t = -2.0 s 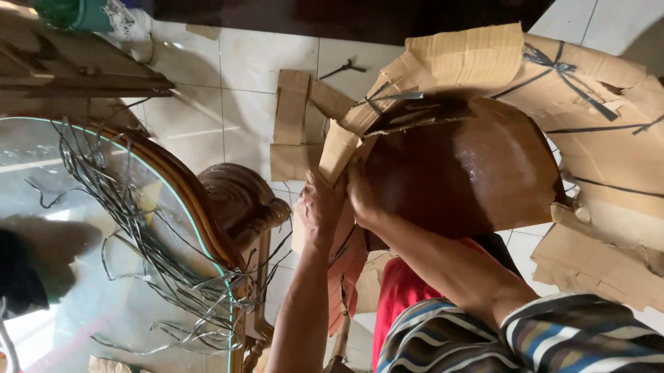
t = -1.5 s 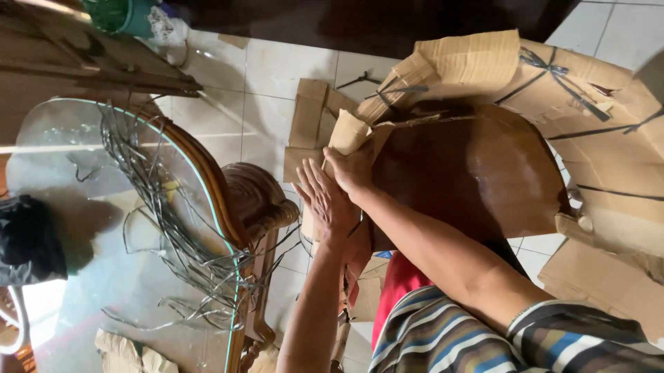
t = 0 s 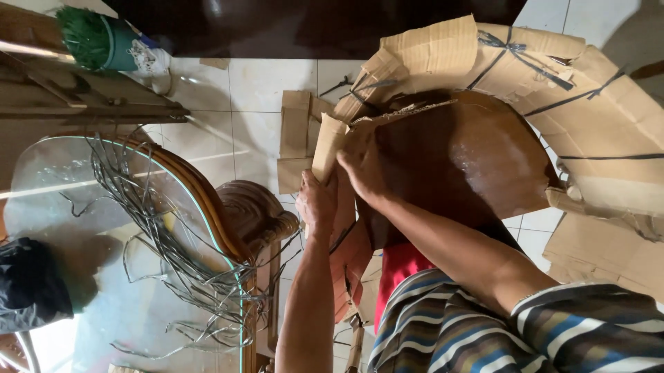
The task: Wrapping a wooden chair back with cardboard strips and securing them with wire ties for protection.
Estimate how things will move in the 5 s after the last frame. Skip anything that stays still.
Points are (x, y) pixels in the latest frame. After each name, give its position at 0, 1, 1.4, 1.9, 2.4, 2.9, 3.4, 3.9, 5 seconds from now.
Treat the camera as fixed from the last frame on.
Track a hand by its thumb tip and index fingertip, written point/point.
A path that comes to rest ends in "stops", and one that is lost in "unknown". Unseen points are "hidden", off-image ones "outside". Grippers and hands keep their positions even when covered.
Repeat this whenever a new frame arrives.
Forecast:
left hand: (335, 175)/(315, 179) (333, 175)/(317, 178) (337, 175)/(319, 177) (340, 173)/(315, 170) (339, 192)/(298, 181) (270, 289)/(279, 291) (241, 345)/(251, 345) (209, 345)/(206, 354) (168, 262)/(169, 264)
right hand: (332, 144)/(369, 124) (421, 88)/(401, 96) (418, 99)/(402, 106) (436, 157)/(433, 160) (437, 171)/(437, 170) (357, 205)/(355, 200) (369, 196)/(365, 190) (390, 181)/(388, 173) (359, 217)/(358, 213)

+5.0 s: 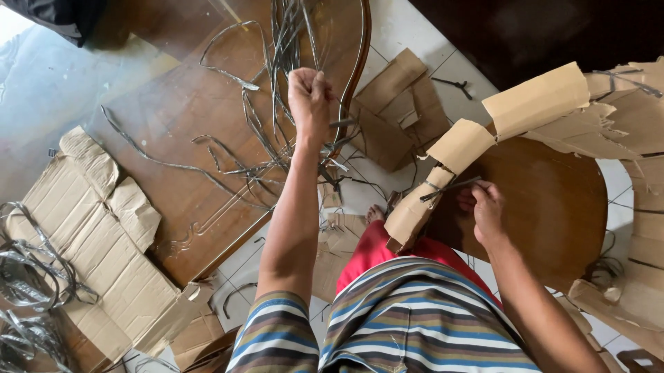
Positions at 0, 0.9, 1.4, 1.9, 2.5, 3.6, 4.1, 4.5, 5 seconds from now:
folded brown cardboard piece: (537, 104) (537, 104) (540, 107) (517, 112) (521, 111) (524, 108) (527, 109) stops
black plastic tie strip: (324, 95) (456, 157) (536, 198) (532, 229) hidden hidden hidden hidden (487, 172)
left hand: (319, 74)/(318, 76) (453, 124)/(442, 109) (508, 131)/(509, 94) (502, 134)/(489, 109) (509, 133)/(489, 117) (507, 133)/(487, 119) (508, 133)/(490, 118) (508, 133)/(492, 118) (512, 133)/(500, 106)
right hand: (473, 186)/(472, 182) (472, 180)/(456, 175) (563, 258)/(546, 253) (542, 234)/(533, 240) (512, 201)/(505, 205) (514, 169)/(503, 171) (512, 172)/(506, 170) (502, 167)/(493, 174) (515, 148)/(510, 144)

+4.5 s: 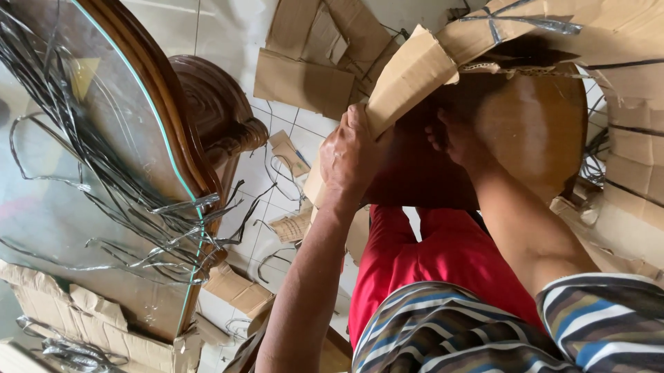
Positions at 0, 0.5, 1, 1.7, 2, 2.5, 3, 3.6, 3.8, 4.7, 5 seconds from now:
folded brown cardboard piece: (410, 79) (409, 82) (395, 86) (395, 86) (395, 86) (395, 86) (415, 74) (399, 79) (401, 81) (401, 104) (399, 99)
black plastic tie strip: hidden (409, 143) (408, 128) (416, 129) (415, 129) (424, 123) (414, 91) (397, 99) (397, 101) (405, 141) (404, 161)
left hand: (391, 128)/(364, 114) (395, 128)/(364, 103) (413, 160)/(399, 141) (427, 130)/(423, 143) (422, 133)/(418, 148) (423, 135)/(422, 153) (397, 85)/(391, 92) (393, 96)/(389, 91) (393, 105)/(380, 86) (394, 52)/(392, 81) (418, 52)/(412, 65)
right hand: (439, 111)/(434, 116) (435, 101)/(428, 98) (429, 91)/(424, 92) (433, 127)/(429, 109) (426, 127)/(422, 124) (432, 114)/(431, 112) (449, 118)/(467, 95) (385, 92)/(387, 62) (384, 89)/(386, 73) (394, 105)/(384, 99) (390, 100)/(379, 96)

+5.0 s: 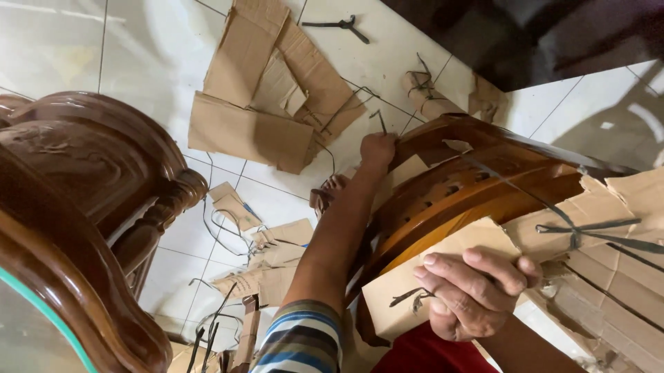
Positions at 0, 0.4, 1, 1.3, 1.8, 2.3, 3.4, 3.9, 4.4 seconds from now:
folded brown cardboard piece: (436, 271) (429, 261) (471, 327) stops
black plastic tie strip: (413, 296) (401, 281) (457, 260) (457, 253) (452, 257) (447, 261) (450, 332) (442, 318) (435, 317)
left hand: (395, 132)/(389, 146) (348, 124)/(369, 145) (441, 271)/(419, 276) (437, 261)/(416, 258) (493, 346)/(474, 314) (472, 284)/(440, 276) (467, 304)/(468, 295) (470, 316)/(480, 304) (465, 306)/(467, 295)
right hand: (442, 300)/(414, 273) (435, 280)/(426, 264) (486, 299)/(490, 300) (479, 307)/(469, 318) (429, 322)/(425, 321) (491, 284)/(490, 283) (484, 303)/(496, 285) (477, 285)/(453, 256) (473, 281)/(472, 272)

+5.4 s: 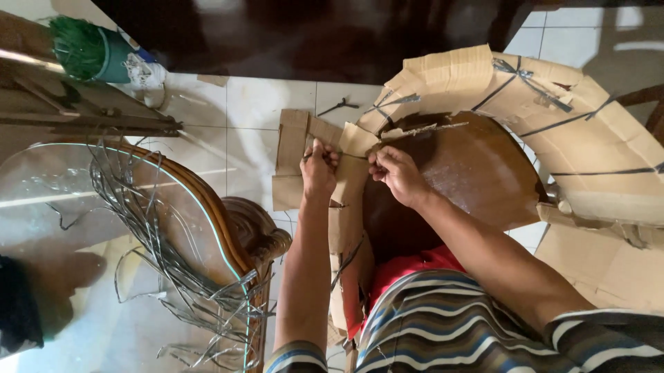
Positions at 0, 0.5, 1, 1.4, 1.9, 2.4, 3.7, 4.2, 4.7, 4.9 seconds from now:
black plastic tie strip: (353, 156) (342, 153) (347, 149) (347, 150) (344, 144) (352, 147) (349, 145) (350, 151) (360, 157) (358, 153)
left hand: (317, 138)/(323, 148) (314, 123)/(323, 138) (313, 122)/(327, 137) (340, 132)/(342, 144) (352, 148)/(348, 144) (349, 148)/(345, 152) (347, 138)/(345, 142) (346, 149)/(335, 139) (347, 151)/(356, 142) (347, 149)/(347, 144)
right hand: (378, 150)/(374, 156) (351, 141)/(355, 156) (366, 148)/(365, 160) (360, 136)/(361, 149) (344, 127)/(342, 128) (356, 138)/(357, 140) (358, 152)/(359, 162) (364, 161)/(364, 172) (357, 158)/(364, 169) (361, 156)/(366, 160)

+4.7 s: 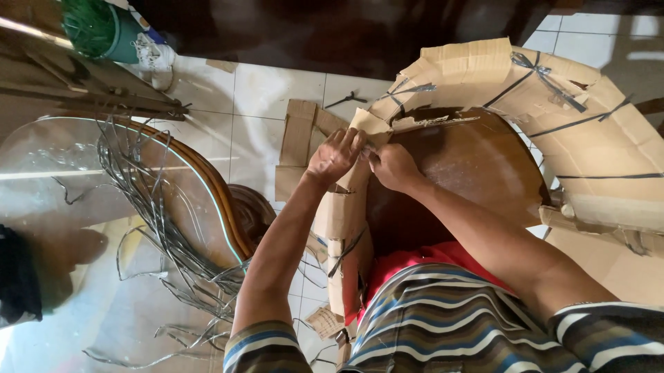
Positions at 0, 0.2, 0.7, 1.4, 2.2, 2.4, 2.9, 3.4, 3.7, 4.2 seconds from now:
black plastic tie strip: (368, 149) (367, 145) (359, 138) (356, 135) (352, 136) (349, 135) (341, 139) (342, 142) (349, 142) (363, 145)
left hand: (356, 142)/(365, 133) (356, 140)/(356, 136) (353, 140)/(352, 139) (345, 143)/(344, 144) (334, 124)/(340, 131) (333, 126)/(339, 131) (334, 126)/(341, 130) (333, 126)/(342, 134) (338, 129)/(341, 139) (363, 168)/(346, 162)
right hand: (366, 150)/(372, 161) (369, 148)/(374, 152) (366, 134)/(370, 139) (371, 134)/(368, 130) (360, 149)/(352, 142) (351, 148)/(347, 148) (352, 146)/(346, 134) (362, 138)/(363, 141) (371, 146)/(362, 143) (458, 223)/(459, 220)

